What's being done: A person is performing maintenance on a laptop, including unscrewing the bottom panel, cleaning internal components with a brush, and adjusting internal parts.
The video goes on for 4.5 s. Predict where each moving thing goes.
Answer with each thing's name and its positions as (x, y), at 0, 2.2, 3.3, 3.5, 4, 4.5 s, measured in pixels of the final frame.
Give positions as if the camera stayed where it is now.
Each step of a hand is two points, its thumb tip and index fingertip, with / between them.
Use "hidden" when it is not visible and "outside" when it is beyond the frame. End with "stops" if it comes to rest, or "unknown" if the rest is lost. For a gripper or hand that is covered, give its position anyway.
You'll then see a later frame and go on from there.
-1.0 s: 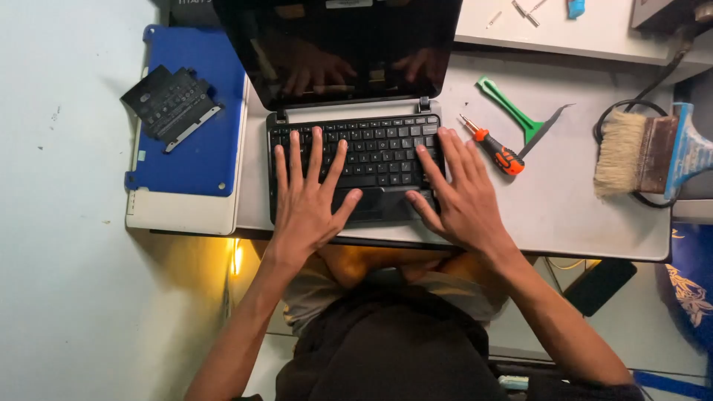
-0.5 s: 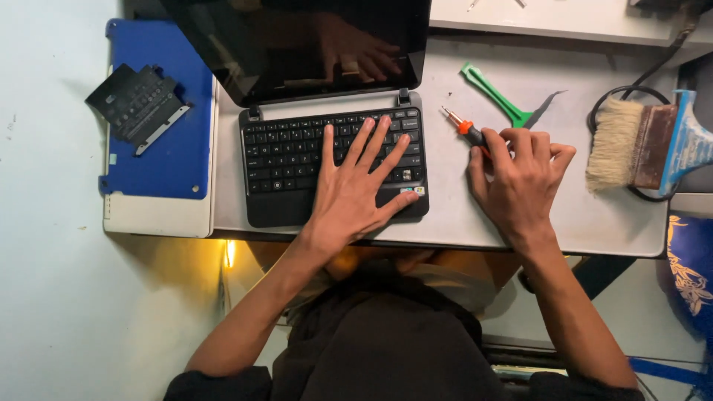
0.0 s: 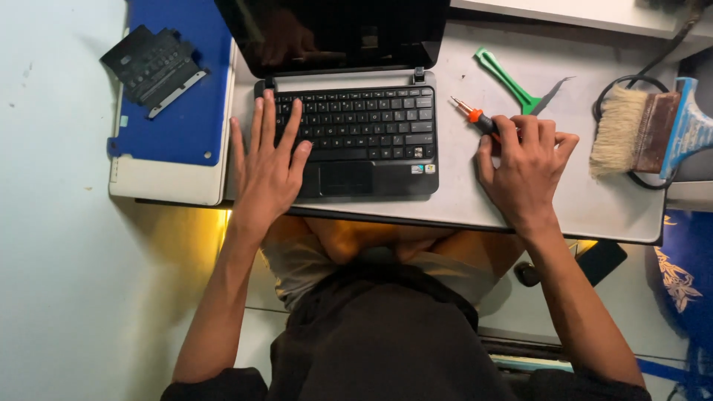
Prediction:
small blue and black HP laptop: (345, 111) (363, 111) (347, 127) (351, 131) (352, 145) (379, 144)
orange and black screwdriver: (486, 124) (499, 125) (466, 181) (469, 184) (473, 204) (529, 99)
left hand: (307, 144)/(299, 102) (359, 35)/outside (338, 194)/(332, 177) (331, 191)/(332, 178) (331, 204)/(334, 183) (348, 62)/(337, 67)
right hand: (489, 131)/(495, 118) (504, 137)/(513, 117) (435, 176)/(435, 133) (429, 196)/(428, 142) (443, 195)/(442, 157) (493, 85)/(515, 130)

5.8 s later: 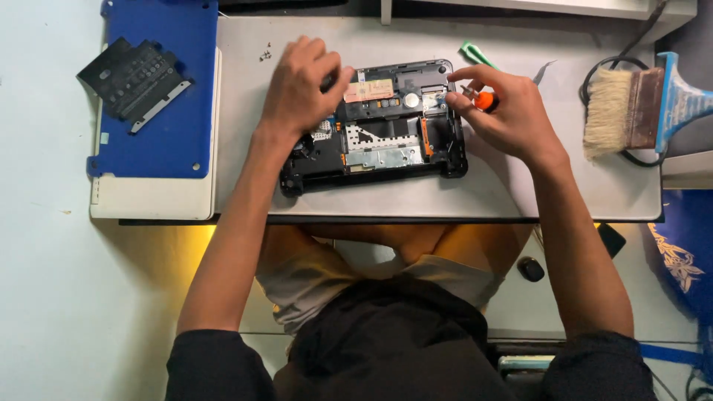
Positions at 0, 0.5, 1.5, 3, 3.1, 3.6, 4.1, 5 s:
small blue and black HP laptop: (373, 127) (358, 129) (384, 124) stops
orange and black screwdriver: (486, 101) (499, 42) (456, 59) (496, 15) (487, 18) (440, 43) (428, 49) (430, 27)
left hand: (353, 70)/(337, 83) (360, 94)/(355, 74) outside/(356, 20) (409, 133)/(424, 66) (409, 133)/(420, 67) (405, 133)/(410, 67) (404, 140)/(411, 68) outside/(332, 8)
right hand: (446, 100)/(452, 82) (480, 42)/(473, 30) (436, 61)/(426, 33) (496, 23)/(487, 6) (485, 29)/(480, 9) (441, 55)/(440, 32) (429, 59)/(428, 39) (431, 33)/(428, 9)

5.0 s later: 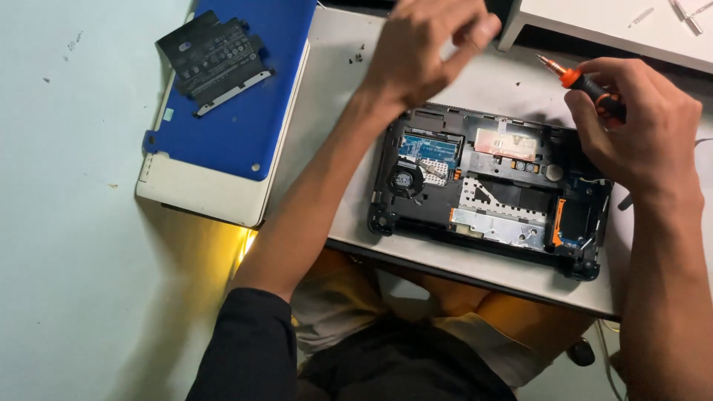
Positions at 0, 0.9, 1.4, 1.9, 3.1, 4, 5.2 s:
orange and black screwdriver: (584, 87) (589, 106) (593, 102) (591, 92) (647, 88) (651, 100) hidden
left hand: (491, 25)/(479, 40) (470, 68)/(468, 72) (481, 56)/(457, 66) (480, 75)/(470, 73) (494, 79)/(469, 86) (475, 30)/(460, 47) (531, 143)/(498, 120)
right hand: (581, 93)/(592, 66) (578, 114)/(583, 94) (584, 110)/(588, 86) (584, 98)/(597, 73) (650, 87)/(656, 66) (654, 98)/(666, 98) outside

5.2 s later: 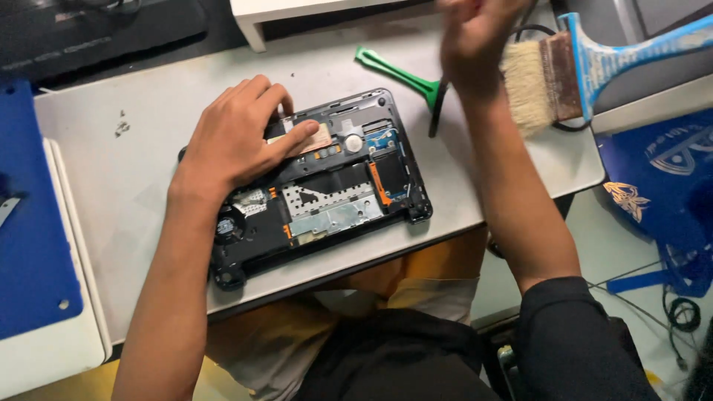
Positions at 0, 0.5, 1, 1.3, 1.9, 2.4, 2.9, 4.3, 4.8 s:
orange and black screwdriver: hidden (294, 98) (284, 101) (306, 102) (326, 100) (328, 99) (331, 101) (326, 102) (332, 105)
left hand: (315, 123)/(279, 118) (269, 78)/(280, 108) (239, 75)/(266, 95) (239, 77)/(258, 106) (242, 81)/(260, 111) stops
right hand: outside/(467, 2) (314, 109)/(315, 79) (371, 29)/(406, 42) (369, 31)/(391, 26) (365, 41)/(384, 32) (374, 21)/(408, 51) (373, 46)/(396, 42) (355, 51)/(376, 26) (355, 53)/(350, 39)

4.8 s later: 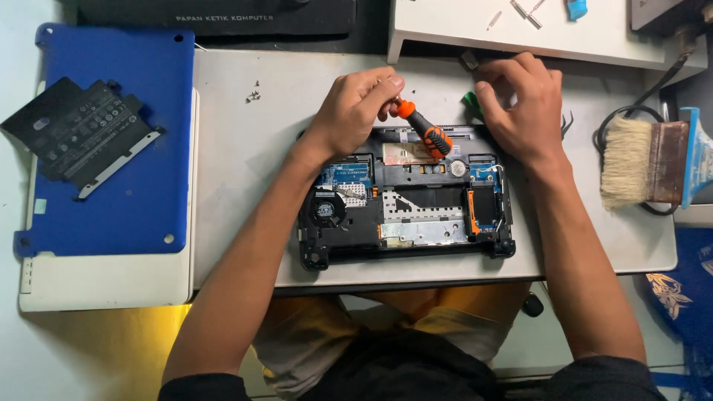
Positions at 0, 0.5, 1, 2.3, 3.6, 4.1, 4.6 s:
orange and black screwdriver: (419, 123) (348, 81) (363, 93) (376, 92) stops
small circuit board: (469, 60) (468, 85) (458, 116) (421, 109) (400, 49) (398, 44) (395, 39)
wide paintbrush with blue handle: (675, 162) (675, 162) (675, 162) (675, 162) (503, 27) (450, 71) (463, 56)
left hand: (397, 80)/(392, 112) (330, 52)/(337, 80) (373, 83)/(381, 79) (424, 126)/(412, 127) (392, 68)/(395, 56) (384, 61)/(389, 51) (391, 60)/(395, 54)
right hand: (482, 85)/(481, 72) (469, 90)/(484, 85) (482, 84)/(480, 78) (628, 116)/(634, 105) (499, 52)/(575, 3) (448, 95)/(478, 45) (461, 75)/(512, 38)

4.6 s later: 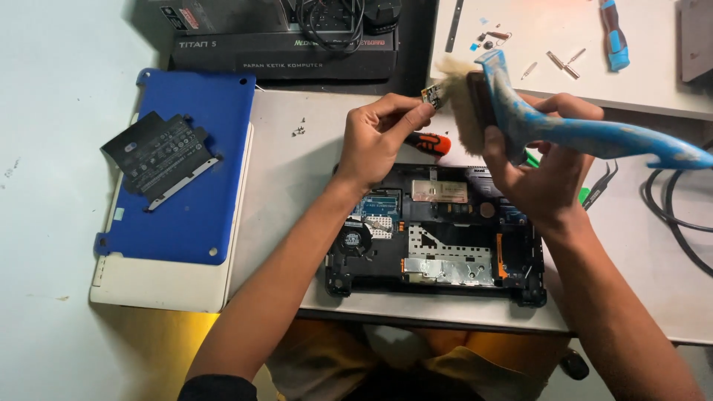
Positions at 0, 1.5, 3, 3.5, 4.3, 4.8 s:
left hand: (427, 114)/(431, 109) (422, 107)/(426, 99) (427, 114)/(428, 111) (418, 106)/(422, 101) (422, 109)/(419, 82) (418, 117)/(415, 85)
right hand: (494, 128)/(541, 98) (491, 137)/(531, 100) (489, 121)/(531, 91) (495, 135)/(545, 101) (479, 133)/(525, 99) (501, 132)/(543, 103)

